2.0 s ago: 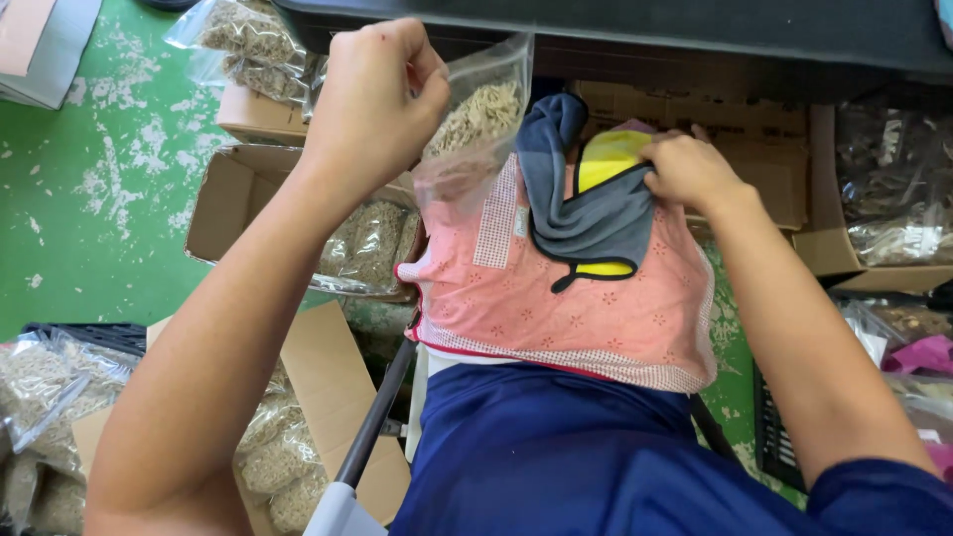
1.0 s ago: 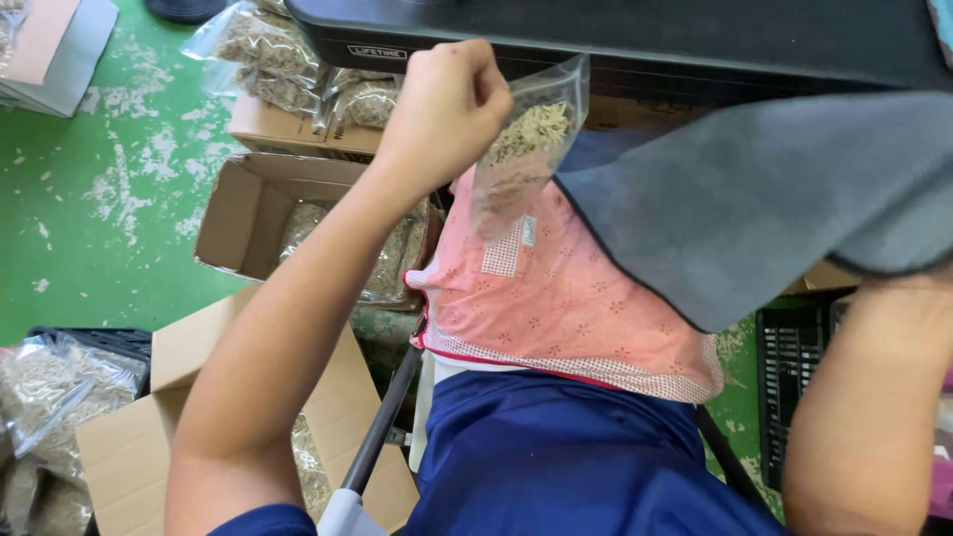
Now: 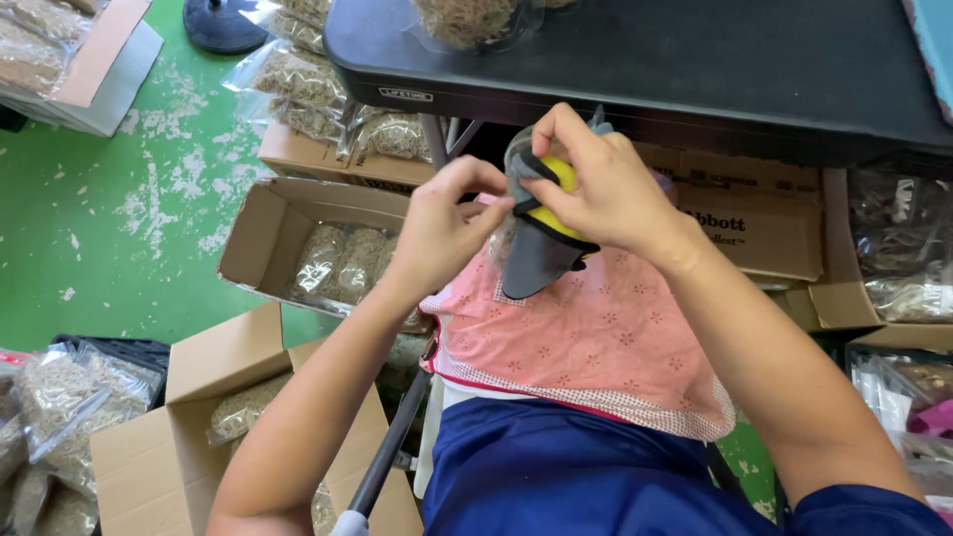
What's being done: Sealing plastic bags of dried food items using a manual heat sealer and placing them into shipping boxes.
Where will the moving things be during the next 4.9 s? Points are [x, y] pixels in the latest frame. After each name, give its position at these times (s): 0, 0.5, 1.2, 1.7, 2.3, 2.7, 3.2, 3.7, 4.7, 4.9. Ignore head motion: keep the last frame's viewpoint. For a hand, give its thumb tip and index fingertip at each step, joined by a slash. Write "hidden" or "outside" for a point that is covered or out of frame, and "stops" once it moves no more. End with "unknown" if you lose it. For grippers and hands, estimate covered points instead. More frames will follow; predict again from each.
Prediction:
clear zip bag of dried fish: [503, 231] [511, 234] [482, 218] [535, 216] [510, 234] [510, 227] [528, 220] [537, 217] [523, 222] [503, 251]
grey and yellow cloth: [543, 216] [555, 235] [568, 256] [528, 307] [550, 244] [605, 261] [654, 242] [650, 256] stops
left hand: [511, 201]/[508, 182] [519, 205]/[511, 194] [464, 127]/[456, 124] [586, 144]/[594, 133] [512, 200]/[513, 190] [469, 198]/[466, 199] [467, 194]/[463, 195] [482, 194]/[479, 193] [543, 212]/[536, 197] [535, 222]/[518, 218]
right hand: [534, 190]/[539, 152] [526, 209]/[518, 165] [546, 233]/[519, 194] [513, 270]/[490, 265] [529, 212]/[502, 173] [618, 220]/[563, 199] [681, 218]/[650, 157] [600, 153]/[593, 109] [550, 211]/[541, 195] [546, 228]/[533, 211]

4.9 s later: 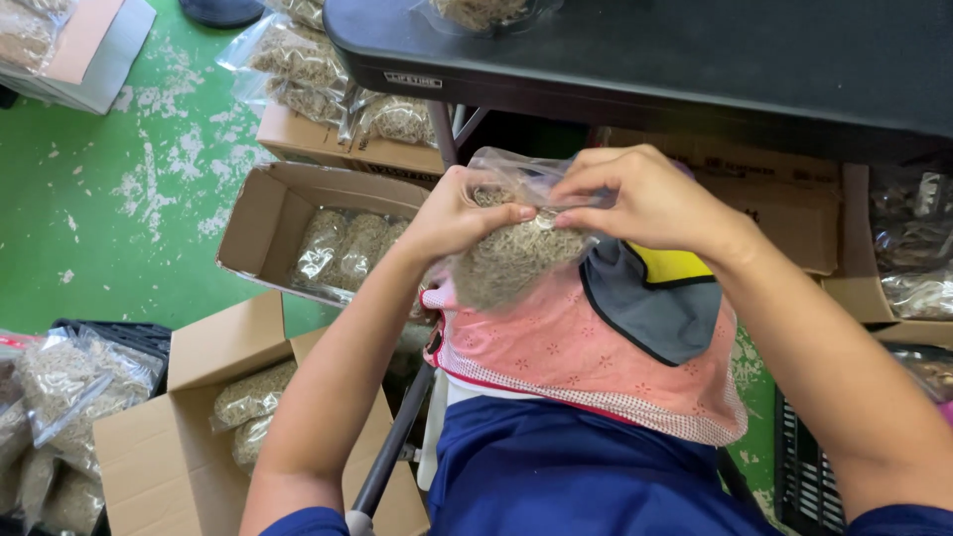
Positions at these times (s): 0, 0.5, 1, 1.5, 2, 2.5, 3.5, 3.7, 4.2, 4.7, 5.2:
clear zip bag of dried fish: [514, 246] [475, 302] [495, 298] [493, 287] [503, 282] [510, 296] [513, 293] [510, 293] [511, 290] [584, 251] outside
left hand: [548, 216]/[530, 211] [527, 255]/[522, 234] [510, 332]/[526, 285] [509, 344]/[538, 287] [513, 351]/[549, 289] [522, 355]/[561, 284] [527, 348]/[560, 280] [527, 346]/[558, 278] [546, 343]/[562, 279] [477, 203]/[507, 229] outside
right hand: [559, 221]/[546, 203] [538, 268]/[526, 263] [535, 284]/[523, 282] [542, 284]/[530, 291] [587, 323]/[573, 271] [578, 309]/[585, 313] [545, 259]/[549, 253] [537, 246]/[540, 243] [524, 216]/[527, 222] [684, 227]/[676, 222] unknown

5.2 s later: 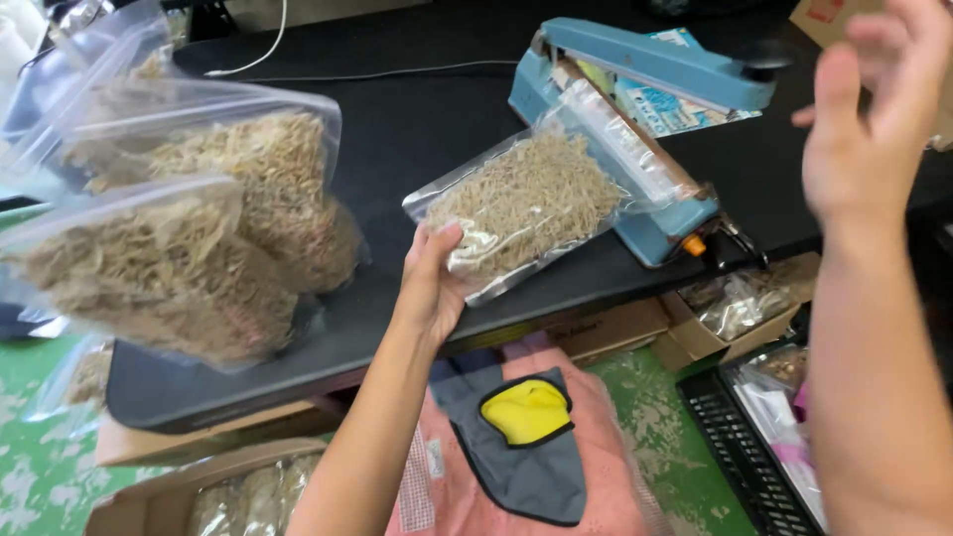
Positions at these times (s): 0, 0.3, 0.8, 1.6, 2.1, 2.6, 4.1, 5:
clear zip bag of dried fish: [529, 201] [548, 182] [523, 173] [528, 176] [528, 176] [529, 173] [428, 193] [428, 193]
clear zip bag of dried fish: [156, 275] [156, 275] [156, 275] [156, 275] [156, 275] [156, 275] [156, 275] [242, 362]
blue manual heat sealer: [625, 127] [626, 113] [612, 115] [620, 132] [617, 133] [615, 134] [589, 144] [589, 144]
left hand: [458, 230]/[450, 219] [475, 208]/[470, 209] [467, 200]/[466, 194] [472, 199]/[468, 191] [474, 201]/[469, 189] [468, 202]/[468, 189] [440, 232]/[383, 220] outside
right hand: [836, 58]/outside [669, 20]/[759, 86] [683, 34]/[749, 95] [673, 130]/[718, 172] [670, 129]/[718, 167] [671, 131]/[702, 175] [514, 222]/[496, 187] [183, 299]/[223, 294]

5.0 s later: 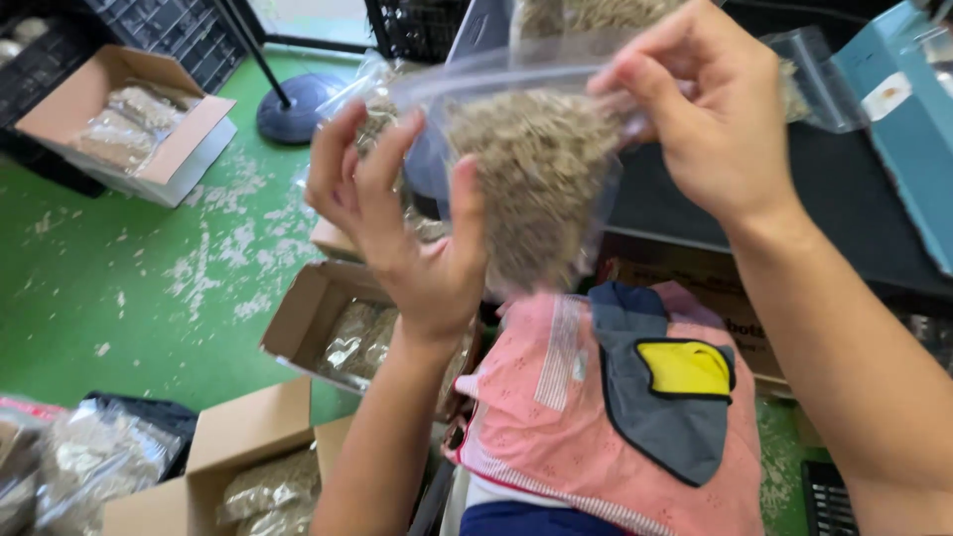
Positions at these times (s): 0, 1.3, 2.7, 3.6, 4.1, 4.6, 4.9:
grey and yellow cloth: [670, 390] [670, 390] [602, 355] [598, 362] [597, 368] [558, 454] [583, 385]
clear zip bag of dried fish: [529, 171] [534, 338] [547, 334] [545, 334] [541, 311] [571, 349] [545, 337]
left hand: [462, 158]/[415, 122] [535, 296]/[532, 305] [577, 283]/[574, 293] [555, 302]/[565, 292] [535, 282]/[531, 279] [630, 298]/[623, 300] [571, 283]/[577, 287]
right hand: [619, 53]/[630, 69] [553, 318]/[569, 305] [593, 361]/[615, 351] [577, 320]/[576, 291] [584, 330]/[573, 291] [559, 441]/[557, 428] [582, 337]/[588, 311]

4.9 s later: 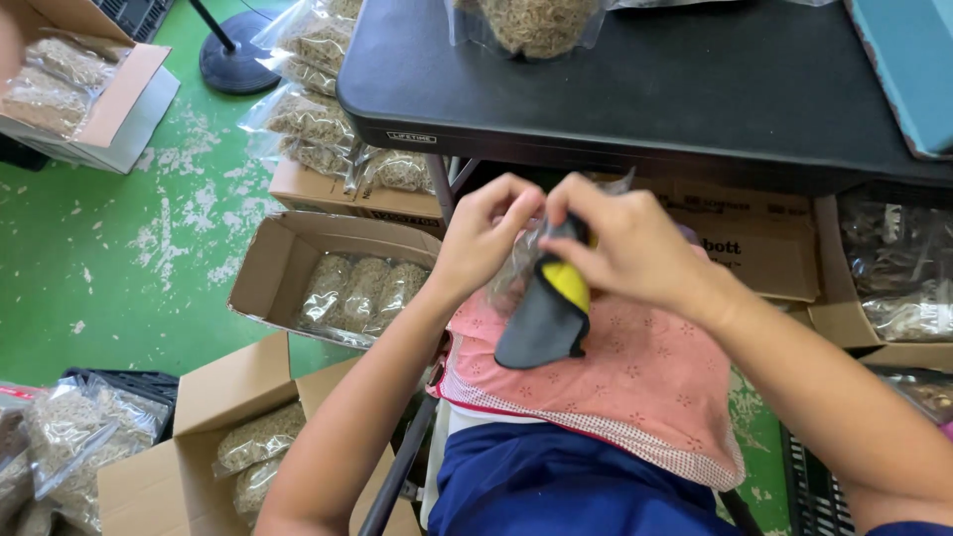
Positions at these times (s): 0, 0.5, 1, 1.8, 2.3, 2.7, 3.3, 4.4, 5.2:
grey and yellow cloth: [551, 298] [575, 273] [615, 270] [644, 287] stops
clear zip bag of dried fish: [517, 261] [515, 237] [518, 249] [485, 320] [501, 314] [502, 314] [503, 311] [511, 312] [515, 311]
left hand: [534, 194]/[541, 199] [490, 201]/[490, 195] [468, 215]/[466, 212] [568, 337]/[568, 328] [523, 370]/[547, 309] [517, 379]/[552, 309] [522, 375]/[558, 305] [528, 366]/[556, 302] [550, 357]/[565, 299]
right hand: [546, 247]/[549, 218] [571, 229]/[569, 194] [636, 226]/[634, 193] [555, 306]/[552, 289] [550, 304]/[548, 292] [578, 345]/[569, 332] [571, 326]/[575, 329] [542, 281]/[544, 280] [554, 282]/[560, 293]

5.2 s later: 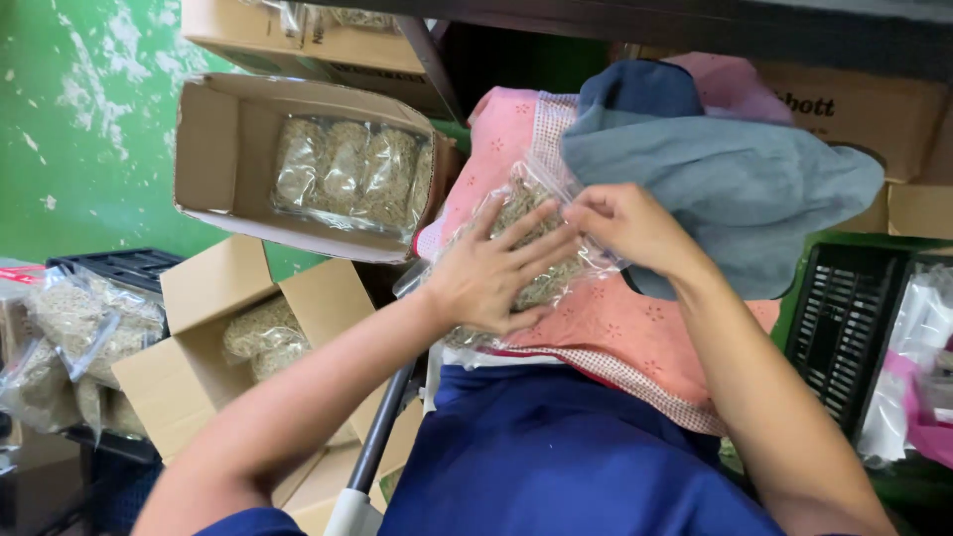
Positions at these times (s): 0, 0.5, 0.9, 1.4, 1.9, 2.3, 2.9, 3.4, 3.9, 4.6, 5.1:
clear zip bag of dried fish: [514, 246] [779, 188] outside outside outside outside outside outside outside outside hidden
left hand: [553, 312]/[581, 237] [522, 219]/[558, 86] outside outside outside outside outside outside outside outside outside
right hand: [569, 204]/[576, 219] outside unknown

